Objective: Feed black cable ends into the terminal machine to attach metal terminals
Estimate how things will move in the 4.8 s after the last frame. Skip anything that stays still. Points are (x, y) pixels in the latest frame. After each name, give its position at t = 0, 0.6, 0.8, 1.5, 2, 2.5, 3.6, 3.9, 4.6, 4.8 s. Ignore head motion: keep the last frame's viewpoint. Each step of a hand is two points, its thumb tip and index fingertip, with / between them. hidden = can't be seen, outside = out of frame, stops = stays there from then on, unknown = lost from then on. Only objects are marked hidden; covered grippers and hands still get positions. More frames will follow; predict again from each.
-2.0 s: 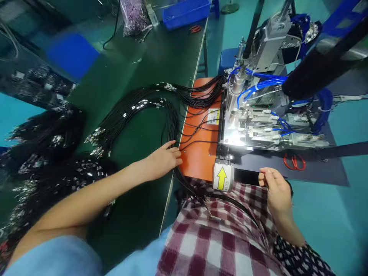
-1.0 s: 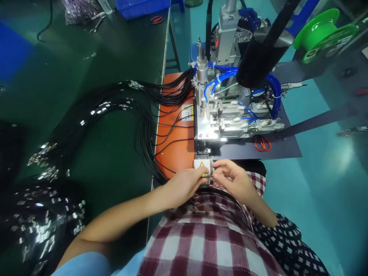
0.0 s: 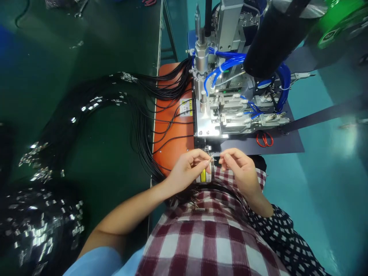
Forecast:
left hand: (212, 161)/(211, 164) (215, 166)/(205, 165) (213, 165)/(205, 164) (211, 162)/(207, 162) (213, 167)/(213, 164) (208, 166)/(204, 169) (206, 158)/(203, 159) (208, 161)/(203, 162) (204, 155)/(199, 157) (205, 157)/(202, 154)
right hand: (224, 154)/(221, 157) (213, 162)/(214, 167) (211, 163)/(213, 169) (209, 162)/(212, 167) (216, 163)/(217, 167) (215, 164)/(216, 168) (206, 157)/(211, 166) (210, 158)/(213, 162) (205, 158)/(205, 164) (204, 158)/(205, 163)

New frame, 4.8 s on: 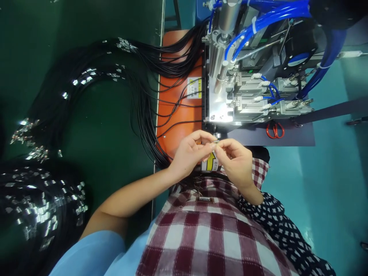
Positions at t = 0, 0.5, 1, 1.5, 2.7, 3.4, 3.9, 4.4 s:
black cable: (168, 157) (169, 157) (169, 157) (169, 157) (170, 158) (169, 149) stops
left hand: (219, 145)/(214, 142) (220, 144)/(213, 149) (218, 146)/(214, 149) (218, 146)/(213, 149) (217, 147)/(215, 149) (211, 137)/(215, 138) stops
right hand: (215, 146)/(216, 151) (214, 151)/(214, 156) (222, 151)/(219, 150) (217, 150)/(218, 151) (219, 148)/(219, 151) (223, 135)/(224, 139) stops

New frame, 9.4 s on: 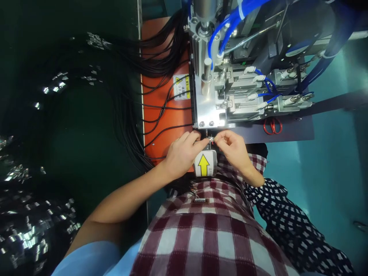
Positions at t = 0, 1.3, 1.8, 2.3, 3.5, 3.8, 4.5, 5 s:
black cable: (158, 158) (154, 161) (154, 163) (155, 162) (164, 163) (167, 161) (158, 153) (163, 132)
left hand: (202, 144)/(206, 140) (202, 145)/(209, 141) (201, 144)/(209, 142) (201, 144)/(208, 141) (202, 147)/(209, 140) (203, 148)/(208, 141) (185, 160)/(183, 142) (183, 146)/(179, 129)
right hand: (215, 139)/(216, 142) (217, 141)/(217, 145) (215, 137)/(214, 139) (215, 135)/(216, 141) (221, 132)/(216, 141) (214, 135)/(216, 142) (215, 136)/(216, 141) (238, 137)/(230, 142)

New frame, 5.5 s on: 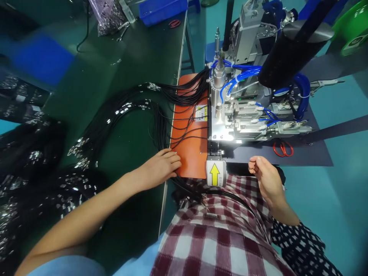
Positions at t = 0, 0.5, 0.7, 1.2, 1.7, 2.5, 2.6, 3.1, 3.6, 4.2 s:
black cable: (171, 159) (173, 165) (187, 153) (179, 167) stops
left hand: (177, 168)/(179, 171) (173, 164)/(175, 165) (178, 152)/(179, 151) (215, 174)/(224, 165) (221, 166)/(224, 169) (222, 166)/(220, 168) (223, 167)/(222, 168) (223, 169)/(220, 170) (221, 167)/(218, 172) (213, 168)/(221, 168)
right hand: (256, 156)/(251, 161) (249, 158)/(245, 163) (228, 172)/(229, 157) (220, 173)/(219, 166) (234, 162)/(230, 162) (224, 165)/(225, 170) (224, 165)/(226, 169) (229, 164)/(229, 163) (229, 168)/(229, 173) (230, 171)/(226, 169)

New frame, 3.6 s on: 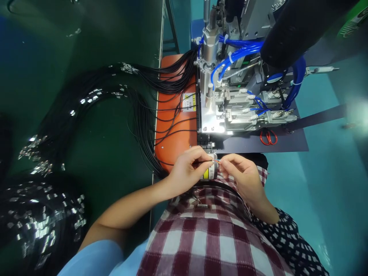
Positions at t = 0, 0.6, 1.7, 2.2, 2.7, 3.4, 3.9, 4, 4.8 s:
left hand: (212, 162)/(210, 166) (205, 163)/(212, 162) (209, 159)/(207, 161) (212, 158)/(209, 161) (211, 157)/(206, 160) (215, 158)/(208, 160) (215, 158)/(209, 161) (214, 158)/(210, 161) (205, 147)/(211, 146)
right hand: (221, 162)/(221, 167) (222, 165)/(217, 162) (211, 160)/(212, 164) (209, 163)/(211, 168) (211, 162)/(211, 160) (214, 158)/(214, 161) (212, 157)/(211, 159) (213, 157)/(213, 160) (217, 144)/(217, 148)

